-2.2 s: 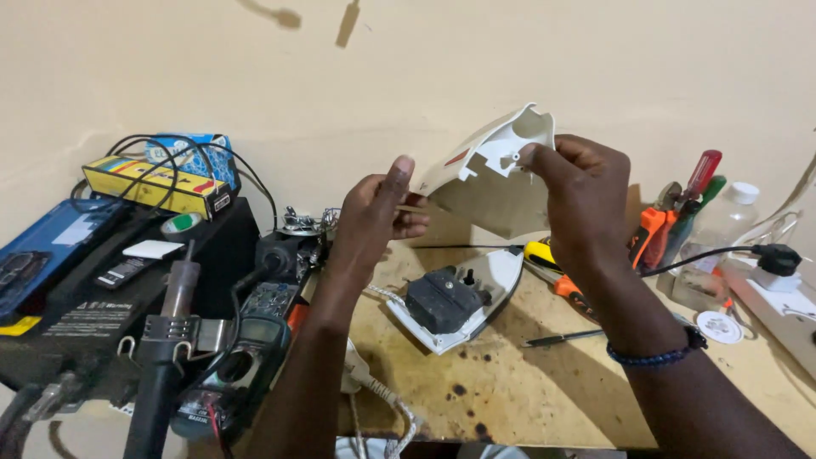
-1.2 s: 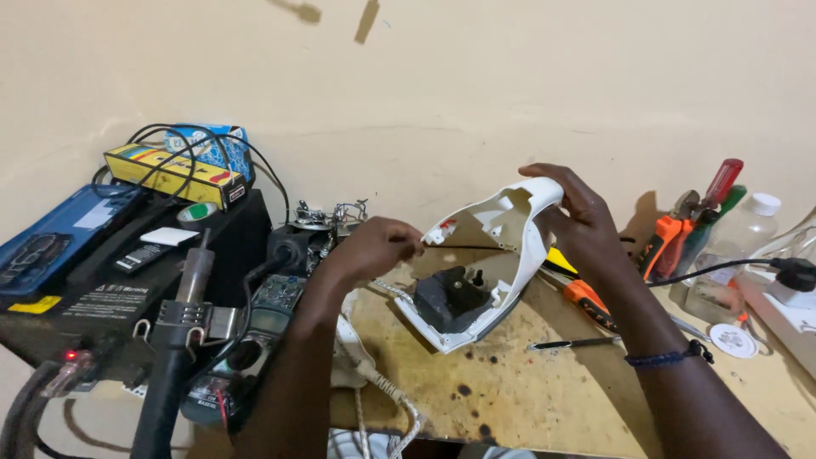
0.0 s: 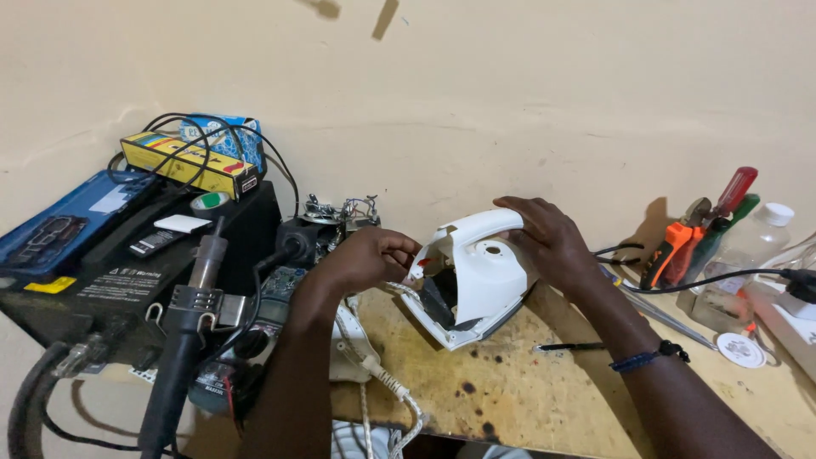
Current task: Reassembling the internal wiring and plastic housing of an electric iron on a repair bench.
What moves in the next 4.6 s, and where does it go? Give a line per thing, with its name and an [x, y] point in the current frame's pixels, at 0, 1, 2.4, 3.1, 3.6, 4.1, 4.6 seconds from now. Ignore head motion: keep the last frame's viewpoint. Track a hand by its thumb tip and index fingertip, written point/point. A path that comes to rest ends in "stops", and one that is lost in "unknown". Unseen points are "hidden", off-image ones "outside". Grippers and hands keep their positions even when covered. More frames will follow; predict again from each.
iron soleplate base with cord: [456, 306] [456, 306] [456, 306] [456, 306] [456, 306] [474, 306] [470, 308]
left hand: [408, 282]/[427, 259] [420, 285]/[433, 233] [419, 290]/[440, 245] [416, 283]/[432, 243] [426, 297]/[442, 250] [427, 297]/[443, 253] [395, 271]/[422, 246]
right hand: [503, 232]/[497, 201] [487, 230]/[488, 199] [487, 235]/[485, 201] [492, 238]/[487, 202] [492, 243]/[487, 209] [524, 290]/[505, 227] [537, 312]/[513, 263]

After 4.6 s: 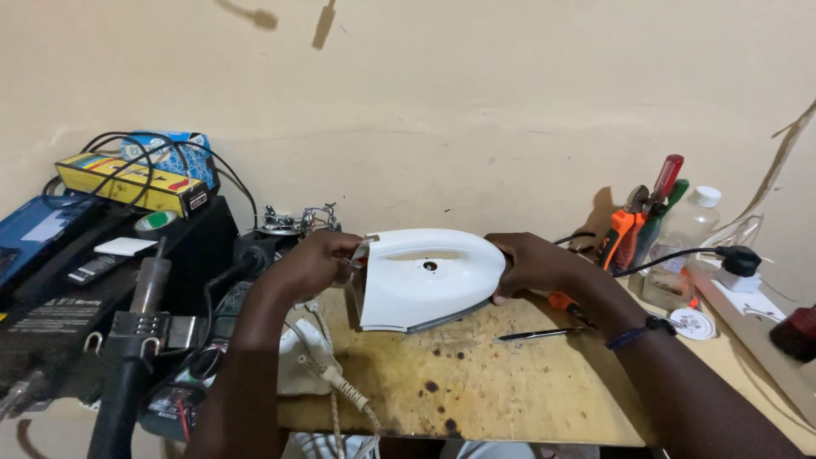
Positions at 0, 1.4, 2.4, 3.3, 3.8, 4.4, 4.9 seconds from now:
iron soleplate base with cord: [427, 309] [421, 306] [407, 310] [407, 310] [427, 308] [424, 295] [423, 297]
left hand: [356, 277]/[382, 251] [369, 292]/[361, 287] [369, 297]/[368, 288] [397, 298]/[386, 267] [394, 296]/[397, 270] [356, 267]/[370, 222] [352, 259]/[366, 217]
right hand: [495, 307]/[472, 260] [500, 267]/[479, 209] [383, 293]/[390, 254] [402, 320]/[377, 239] [490, 269]/[463, 237] [482, 275]/[463, 240] [524, 286]/[504, 265]

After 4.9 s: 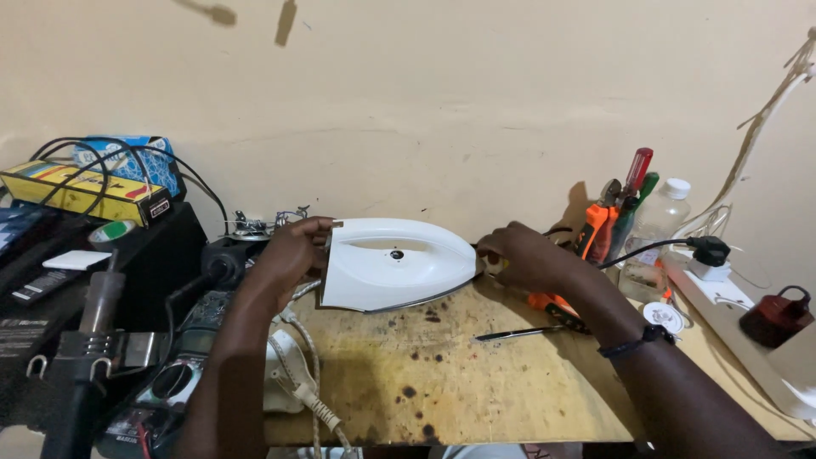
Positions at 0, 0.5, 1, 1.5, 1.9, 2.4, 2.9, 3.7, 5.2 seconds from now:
left hand: [325, 263]/[338, 220] [322, 255]/[337, 217] [350, 249]/[343, 207] [355, 231]/[355, 201] [372, 247]/[355, 205] [383, 248]/[346, 222] [382, 242]/[353, 227] [378, 239]/[327, 222] [325, 274]/[332, 277]
right hand: [502, 284]/[481, 263] [442, 284]/[439, 231] [446, 280]/[443, 238] [461, 285]/[449, 247] [466, 283]/[449, 243] [469, 282]/[453, 230] [469, 286]/[452, 237] [449, 264]/[450, 246] [459, 280]/[470, 260]

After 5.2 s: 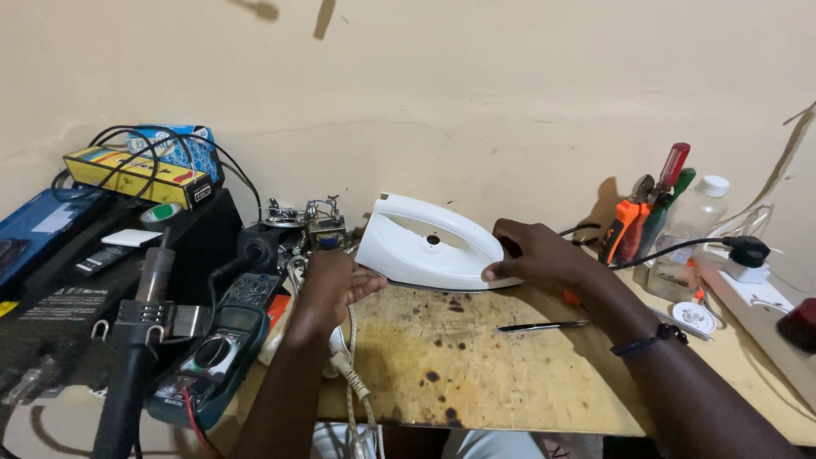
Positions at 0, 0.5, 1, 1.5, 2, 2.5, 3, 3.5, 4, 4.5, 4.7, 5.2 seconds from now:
white plastic iron housing: [431, 249] [433, 249] [431, 250] [432, 250] [435, 249] [434, 249] [431, 250] [430, 240] [410, 230] [409, 234] [408, 234] [415, 232]
iron soleplate base with cord: [431, 284] [433, 286] [428, 286] [430, 287] [432, 286] [433, 287] [432, 290] [428, 281] [401, 269] [404, 277] stops
left hand: [355, 261]/[361, 265] [343, 258]/[358, 261] [345, 258]/[366, 267] [346, 241]/[358, 259] [392, 235]/[379, 269] [394, 235]/[373, 265] [398, 234]/[371, 257] [400, 202]/[388, 222] [306, 210]/[353, 196] [316, 208]/[355, 196] [319, 212]/[356, 200] [326, 217]/[355, 207]
right hand: [486, 272]/[497, 254] [488, 277]/[485, 243] [491, 279]/[479, 239] [488, 281]/[483, 244] [483, 280]/[481, 246] [487, 270]/[476, 237] [485, 285]/[475, 247] [483, 277]/[474, 239] [450, 267]/[455, 233] [445, 253]/[451, 238] [445, 253]/[452, 240] [437, 254]/[442, 217]

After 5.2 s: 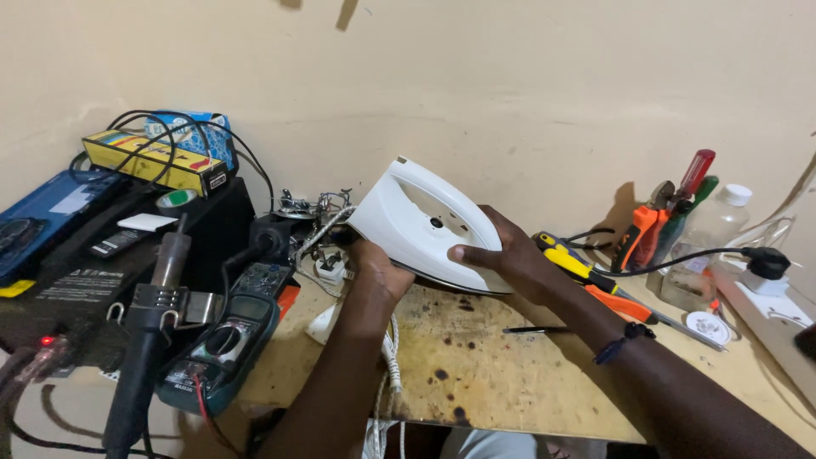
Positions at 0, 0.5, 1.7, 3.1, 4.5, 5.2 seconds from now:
white plastic iron housing: [428, 231] [431, 233] [423, 233] [403, 221] stops
iron soleplate base with cord: [421, 273] [423, 276] [423, 275] [399, 266] stops
left hand: [339, 212]/[367, 203] [348, 217]/[370, 208] [404, 202]/[373, 206] [321, 199]/[355, 225] [314, 200]/[362, 192] [317, 209]/[365, 194]
right hand: [451, 254]/[456, 216] [438, 258]/[441, 242] [473, 250]/[459, 251] [427, 235]/[436, 230] [436, 238]/[445, 203] [431, 259]/[439, 215]

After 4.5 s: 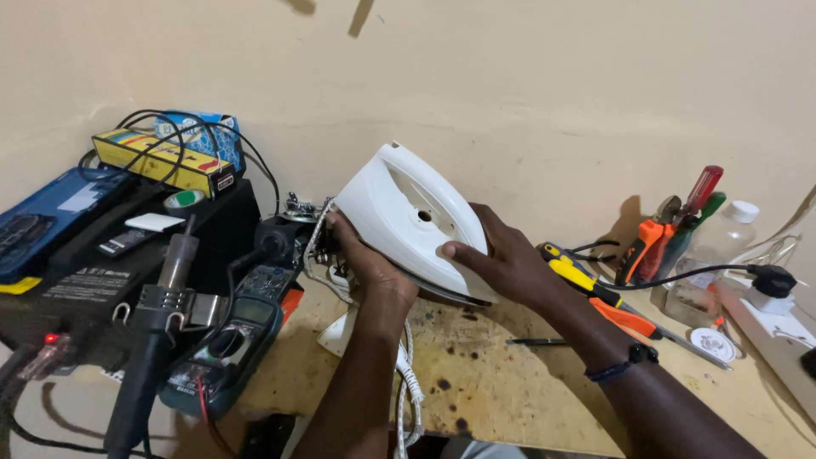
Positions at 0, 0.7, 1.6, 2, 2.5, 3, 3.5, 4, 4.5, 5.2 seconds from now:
left hand: [325, 204]/[371, 197] [326, 213]/[374, 199] [334, 211]/[382, 197] [334, 210]/[383, 197] [330, 210]/[381, 195] [327, 215]/[379, 196] [339, 211]/[378, 198] stops
right hand: [445, 245]/[454, 210] [439, 266]/[447, 222] [430, 259]/[449, 232] [431, 241]/[454, 233] [437, 236]/[457, 226] [442, 238]/[457, 226] [445, 247]/[461, 232] [442, 249]/[460, 227] [438, 244]/[458, 222] [438, 239]/[453, 219]

